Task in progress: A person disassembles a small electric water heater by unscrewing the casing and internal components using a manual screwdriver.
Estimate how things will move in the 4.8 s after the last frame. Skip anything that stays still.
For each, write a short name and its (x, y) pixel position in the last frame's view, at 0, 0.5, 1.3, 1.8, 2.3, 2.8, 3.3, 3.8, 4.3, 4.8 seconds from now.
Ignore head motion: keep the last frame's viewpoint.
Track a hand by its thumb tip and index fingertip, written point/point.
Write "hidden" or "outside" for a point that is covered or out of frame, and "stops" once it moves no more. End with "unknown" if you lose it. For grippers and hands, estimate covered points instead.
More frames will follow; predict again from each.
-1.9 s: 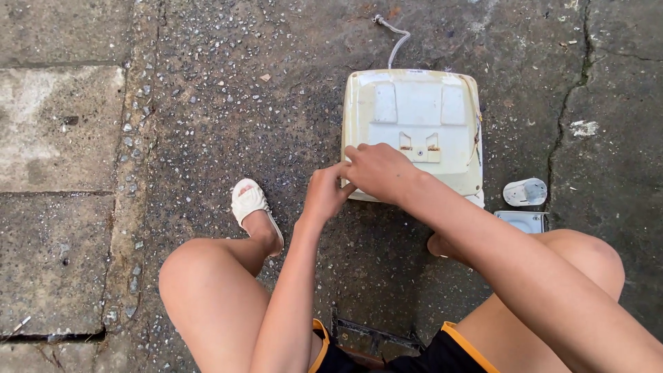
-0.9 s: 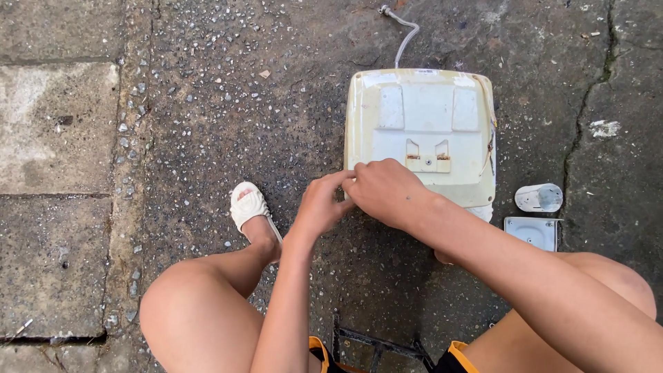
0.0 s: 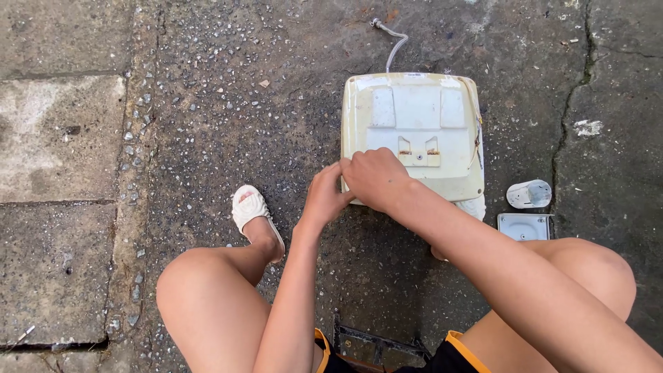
left hand: (362, 190)/(352, 178) (353, 189)/(354, 184) (350, 188)/(351, 183) (357, 195)/(346, 183) (357, 191)/(352, 183) (354, 193)/(354, 179) (357, 191)/(352, 183) (357, 194)/(350, 192) (337, 196)/(341, 172) (316, 166)/(318, 153)
right hand: (358, 179)/(360, 170) (359, 181)/(360, 167) (358, 181)/(355, 167) (350, 190)/(361, 168) (355, 175)/(366, 170) (358, 181)/(360, 169) (356, 184)/(357, 173) (356, 183)/(354, 177) (358, 181)/(361, 177) (359, 192)/(363, 186)

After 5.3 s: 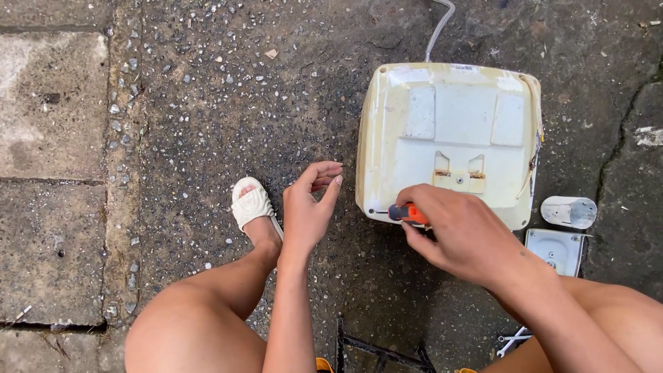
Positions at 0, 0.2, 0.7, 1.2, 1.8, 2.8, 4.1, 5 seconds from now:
orange and black screwdriver: (406, 213) (407, 215) (393, 219) (392, 219) (378, 213) hidden hidden (380, 213)
left hand: (335, 180)/(338, 166) (343, 193)/(347, 181) (346, 195)/(350, 183) (347, 195)/(350, 185) (347, 196)/(352, 184) (379, 210)/(374, 209) (356, 211)/(357, 196) (352, 211)/(353, 199)
right hand: (414, 222)/(406, 204) (414, 226)/(406, 204) (400, 228)/(392, 209) (398, 229)/(391, 209) (379, 222)/(392, 206) (373, 211)/(392, 200) (381, 202)/(400, 199) (387, 201)/(399, 197)

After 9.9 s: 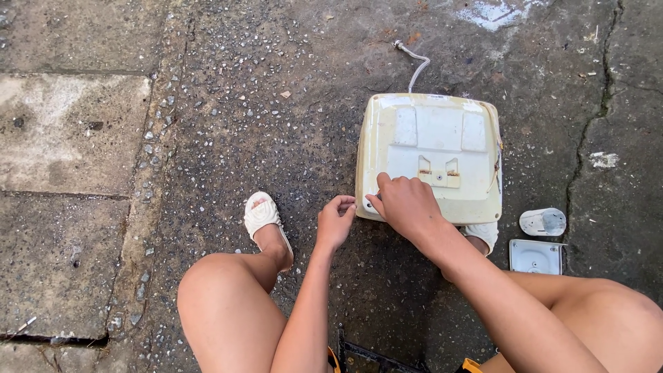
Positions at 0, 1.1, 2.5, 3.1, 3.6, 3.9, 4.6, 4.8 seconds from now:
orange and black screwdriver: hidden (536, 225) (511, 201) (495, 214) hidden hidden hidden (501, 201)
left hand: (352, 210)/(354, 202) (437, 239)/(455, 190) (414, 219)/(437, 192) (406, 227)/(440, 196) (497, 224)/(506, 214) (496, 222)/(493, 210) (499, 220)/(492, 213) (496, 217)/(489, 206)
right hand: (374, 194)/(389, 195) (537, 221)/(544, 220) (510, 202)/(526, 210) (502, 219)/(511, 209) (520, 230)/(508, 210) (508, 215)/(506, 204) (509, 219)/(504, 202) (498, 213)/(520, 209)

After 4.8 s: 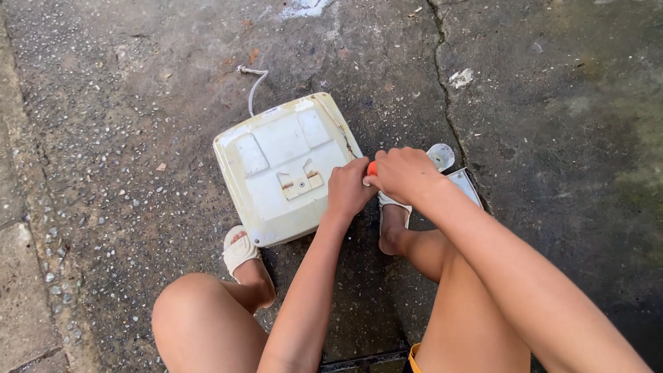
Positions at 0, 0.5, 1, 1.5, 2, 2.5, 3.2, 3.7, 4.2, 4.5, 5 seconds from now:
right hand: (375, 181)/(390, 167) (381, 174)/(389, 167) (383, 179)/(380, 167) (387, 186)/(379, 168) (374, 165)/(394, 164) (382, 173)/(390, 158) (375, 180)/(388, 167) (383, 178)/(386, 167) (386, 183)/(379, 164) (380, 176)/(385, 162) (380, 183)/(376, 167)

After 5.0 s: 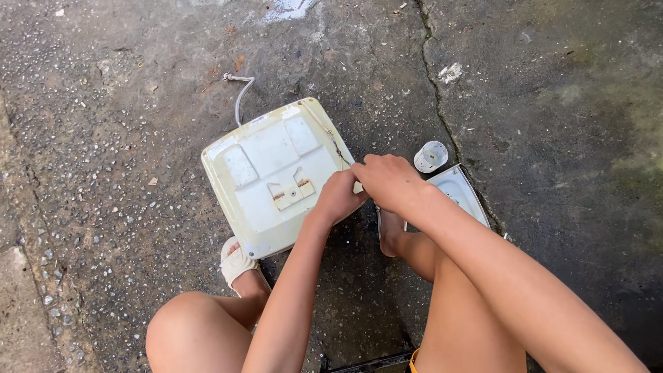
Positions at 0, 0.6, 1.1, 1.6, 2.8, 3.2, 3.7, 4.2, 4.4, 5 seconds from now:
left hand: (367, 193)/(364, 189) (365, 195)/(365, 186) (362, 194)/(361, 191) (364, 197)/(360, 193) (363, 192)/(361, 195) (361, 193)/(365, 194) (359, 193)/(368, 192) (366, 194)/(366, 190) (365, 195)/(366, 200) (360, 192)/(358, 206)
right hand: (372, 188)/(367, 171) (361, 189)/(367, 175) (364, 191)/(367, 172) (367, 190)/(367, 178) (370, 186)/(371, 174) (366, 185)/(375, 175) (363, 185)/(379, 173) (373, 189)/(371, 175) (370, 195)/(365, 181) (359, 185)/(369, 179)

